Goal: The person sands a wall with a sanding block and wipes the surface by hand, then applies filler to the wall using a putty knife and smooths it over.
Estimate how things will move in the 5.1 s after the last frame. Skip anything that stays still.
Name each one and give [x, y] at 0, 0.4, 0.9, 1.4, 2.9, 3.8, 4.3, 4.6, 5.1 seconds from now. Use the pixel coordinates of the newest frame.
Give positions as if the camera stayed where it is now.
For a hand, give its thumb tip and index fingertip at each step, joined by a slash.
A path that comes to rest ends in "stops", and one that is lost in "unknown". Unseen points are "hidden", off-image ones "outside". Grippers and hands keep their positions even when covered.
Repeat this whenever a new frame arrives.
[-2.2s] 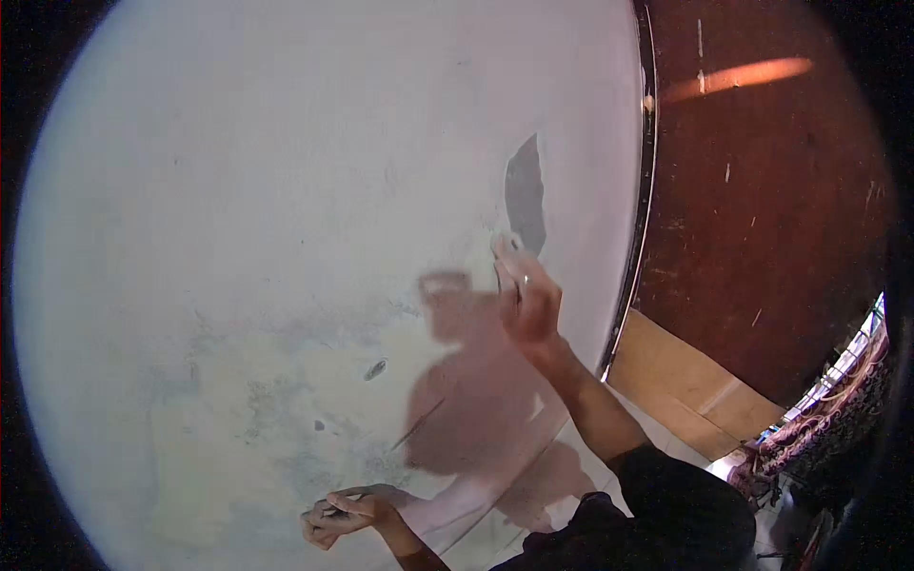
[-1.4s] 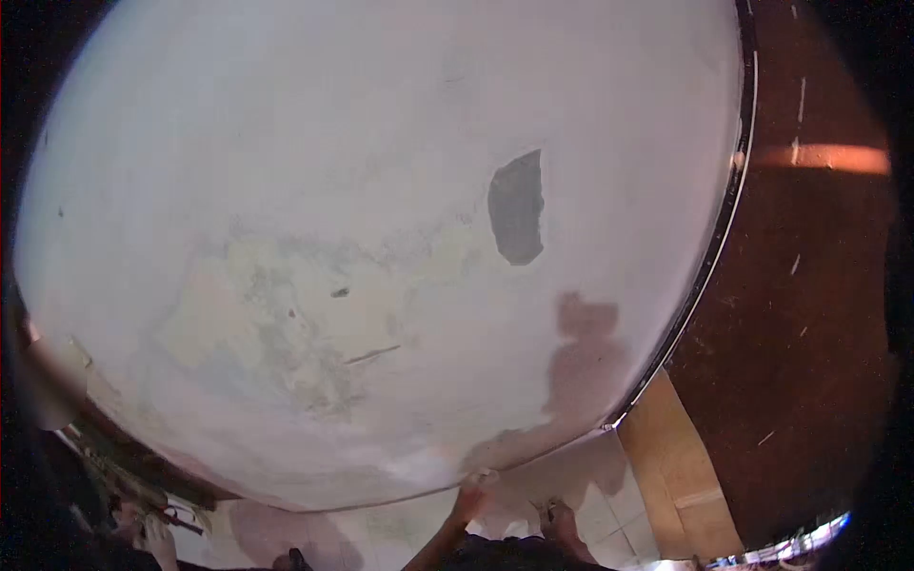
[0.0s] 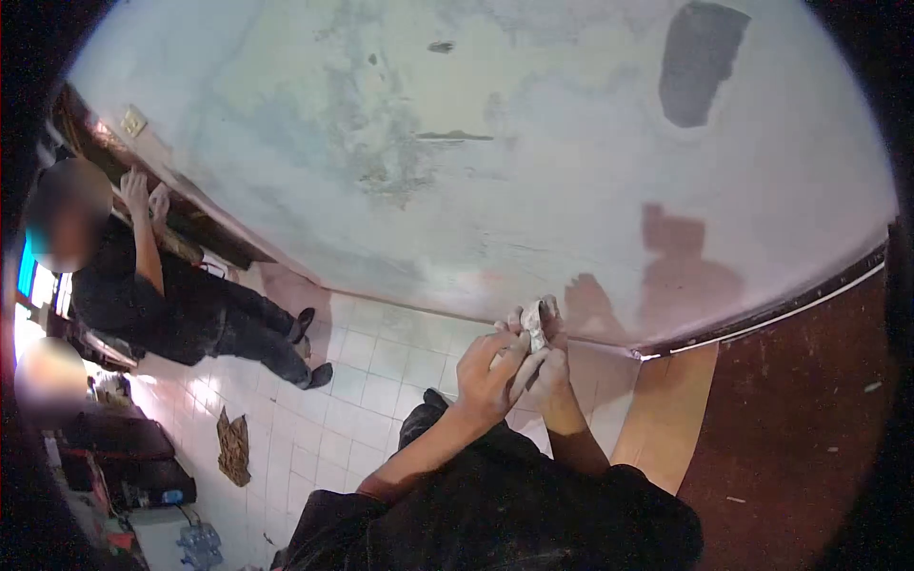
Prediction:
folded dusty sandpaper sheet: [537, 323] [516, 321] [503, 322] [504, 317] [526, 56] [503, 10] [488, 10] [508, 24] [490, 10]
left hand: [536, 355]/[526, 338] [518, 344]/[507, 324] [504, 345]/[497, 325] [484, 337]/[478, 326] [321, 131]/[324, 143] stops
right hand: [536, 316]/[539, 314] [513, 303]/[501, 279] [502, 314]/[497, 316] [494, 312]/[496, 309] [523, 44]/[598, 10] [489, 8]/outside [486, 3]/outside [503, 13]/outside [485, 1]/outside

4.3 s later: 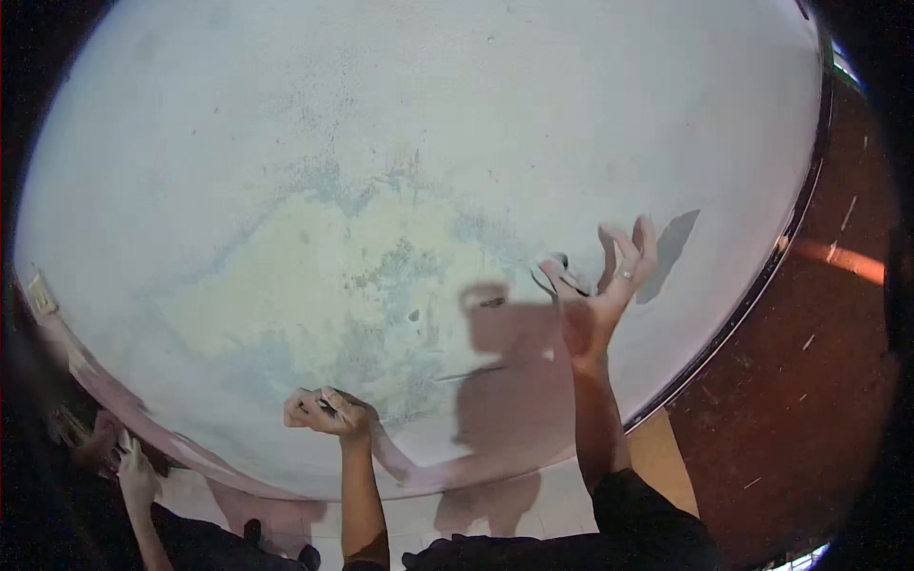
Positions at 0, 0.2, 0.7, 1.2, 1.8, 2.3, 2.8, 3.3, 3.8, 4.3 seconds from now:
folded dusty sandpaper sheet: [558, 276] [565, 283] [563, 277] [597, 442] [600, 500] [613, 522] [594, 502] [602, 526] [594, 474] [599, 362]
small dark sandpaper piece: [324, 407] [326, 405] [327, 406] [397, 453] hidden hidden hidden hidden hidden hidden
left hand: [325, 389]/[323, 397] [324, 388]/[327, 401] [324, 391]/[323, 398] [401, 439]/[396, 443] [566, 403]/[568, 369] [584, 390]/[594, 356] [604, 250]/[625, 177] [572, 349]/[582, 316] [464, 25]/outside [389, 46]/outside
right hand: [546, 263]/[608, 226] [553, 268]/[607, 244] [552, 264]/[604, 245] [599, 443]/[610, 431] [596, 504]/[607, 500] [606, 520]/[611, 515] [583, 509]/[592, 505] [595, 527]/[602, 522] [587, 475]/[594, 469] [591, 359]/[607, 357]

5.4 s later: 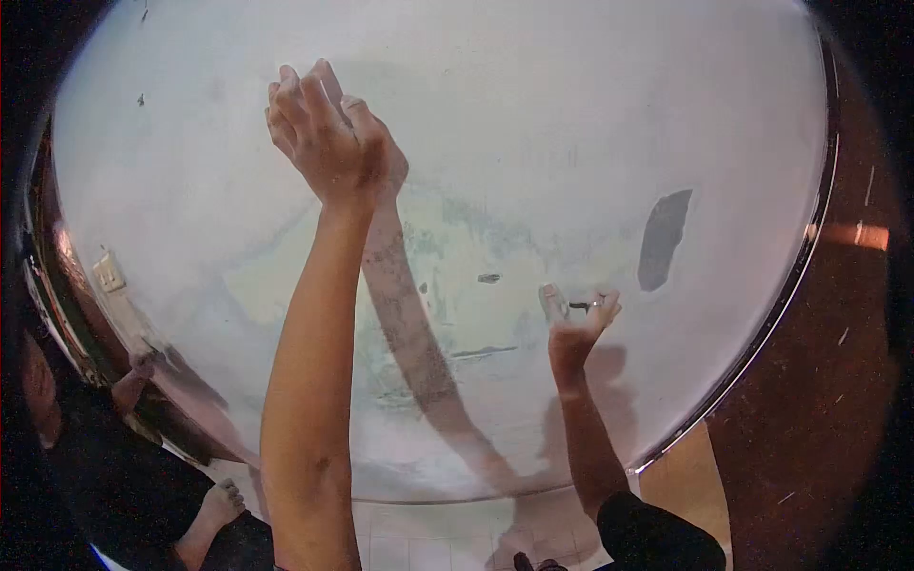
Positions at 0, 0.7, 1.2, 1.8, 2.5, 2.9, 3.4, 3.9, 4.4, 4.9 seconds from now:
folded dusty sandpaper sheet: [570, 303] [572, 280] [572, 280] [559, 260] [553, 256] [556, 254] [569, 274] [555, 263] [558, 266] [571, 282]
left hand: [346, 105]/[325, 66] [342, 103]/[321, 70] [338, 104]/[312, 81] [337, 97]/[305, 82] [334, 97]/[296, 85] [338, 102]/[302, 88] [332, 103]/[299, 91] [344, 108]/[320, 103] [342, 117]/[318, 112] [343, 107]/[315, 102]
right hand: [550, 284]/[578, 293] [547, 269]/[579, 286] [543, 267]/[582, 265] [536, 255]/[577, 254] [537, 252]/[578, 260] [536, 247]/[576, 254] [546, 261]/[584, 263] [525, 255]/[566, 259] [537, 258]/[576, 258] [534, 265]/[575, 267]

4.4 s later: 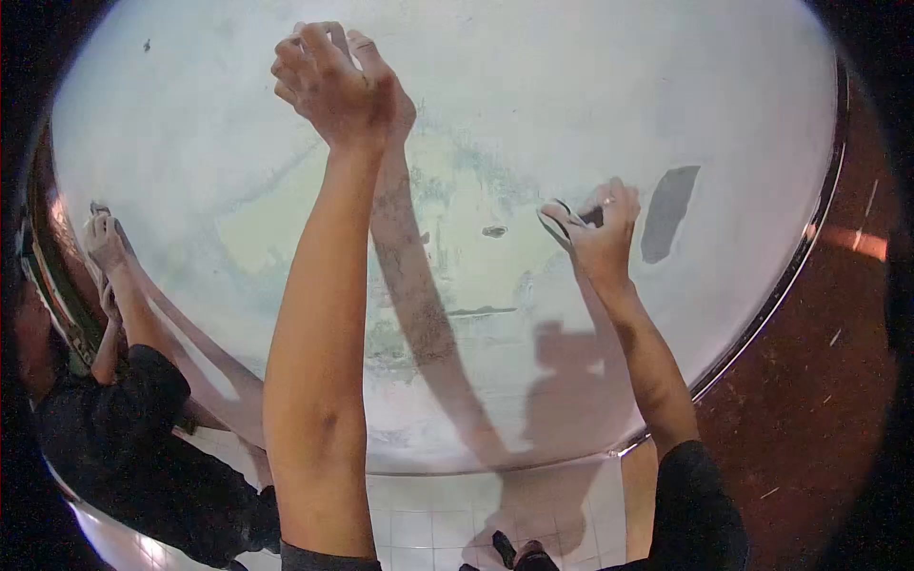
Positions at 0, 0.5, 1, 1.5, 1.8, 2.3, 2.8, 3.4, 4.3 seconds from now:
folded dusty sandpaper sheet: [574, 218] [586, 237] [573, 215] [578, 214] [563, 201] [581, 232] [559, 195] [588, 328] [588, 451]
left hand: [360, 41]/[334, 34] [362, 29]/[333, 24] [365, 30]/[319, 20] [359, 37]/[327, 29] [356, 36]/[321, 27] [355, 34]/[317, 24] [356, 34]/[324, 25] [352, 36]/[312, 21] [450, 568]/[432, 567]
right hand: [552, 209]/[594, 211] [549, 215]/[591, 222] [544, 209]/[585, 213] [553, 213]/[593, 212] [543, 196]/[585, 202] [549, 211]/[592, 221] [539, 191]/[581, 203] [580, 326]/[611, 311] [583, 450]/[595, 449]

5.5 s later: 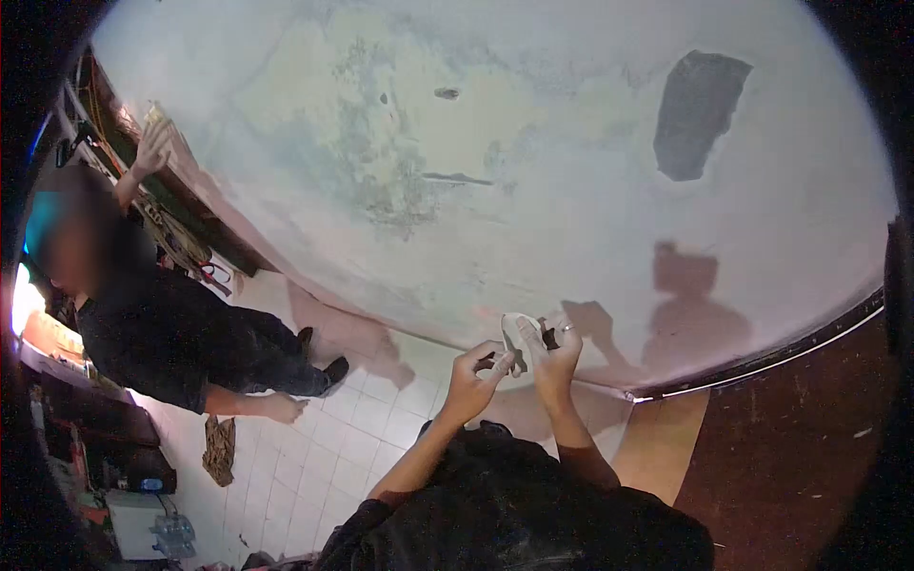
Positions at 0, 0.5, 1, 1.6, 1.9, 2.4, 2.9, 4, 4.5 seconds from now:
folded dusty sandpaper sheet: [521, 337] [501, 353] [508, 373] [483, 351] [428, 338] [418, 365] [487, 283] [472, 65] [494, 91]
small dark sandpaper piece: [486, 363] [469, 377] [481, 389] [457, 364] [413, 337] [409, 353] [339, 199] hidden hidden
left hand: [511, 356]/[514, 359] [476, 365]/[486, 373] [489, 386]/[495, 379] [469, 367]/[463, 348] [422, 349]/[418, 324] [413, 361]/[420, 355] [353, 201]/[360, 194] [322, 17]/outside [324, 17]/outside
right hand: [520, 323]/[539, 335] [500, 329]/[518, 338] [505, 371]/[523, 365] [480, 353]/[497, 348] [418, 336]/[435, 322] [407, 376]/[426, 348] [479, 300]/[485, 259] [489, 99]/[460, 59] [503, 113]/[483, 79]

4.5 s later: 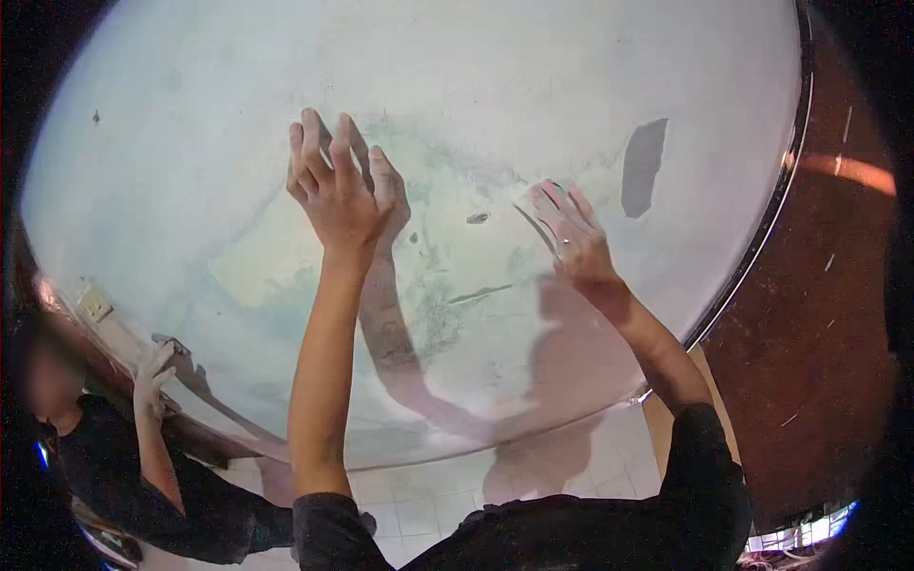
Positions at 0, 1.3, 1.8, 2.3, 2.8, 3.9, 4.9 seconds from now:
folded dusty sandpaper sheet: [541, 208] [539, 205] [558, 207] [538, 185] [650, 472] [589, 385] [551, 208]
left hand: [368, 152]/[348, 117] [360, 160]/[336, 132] [357, 168]/[336, 140] [378, 169]/[344, 137] [593, 266]/[571, 220] [354, 78]/[333, 37] [350, 82]/[327, 44]
right hand: [548, 224]/[536, 201] [561, 224]/[542, 192] [558, 224]/[546, 190] [552, 221]/[536, 181] [643, 481]/[643, 462] [588, 390]/[584, 373] [550, 221]/[539, 202]

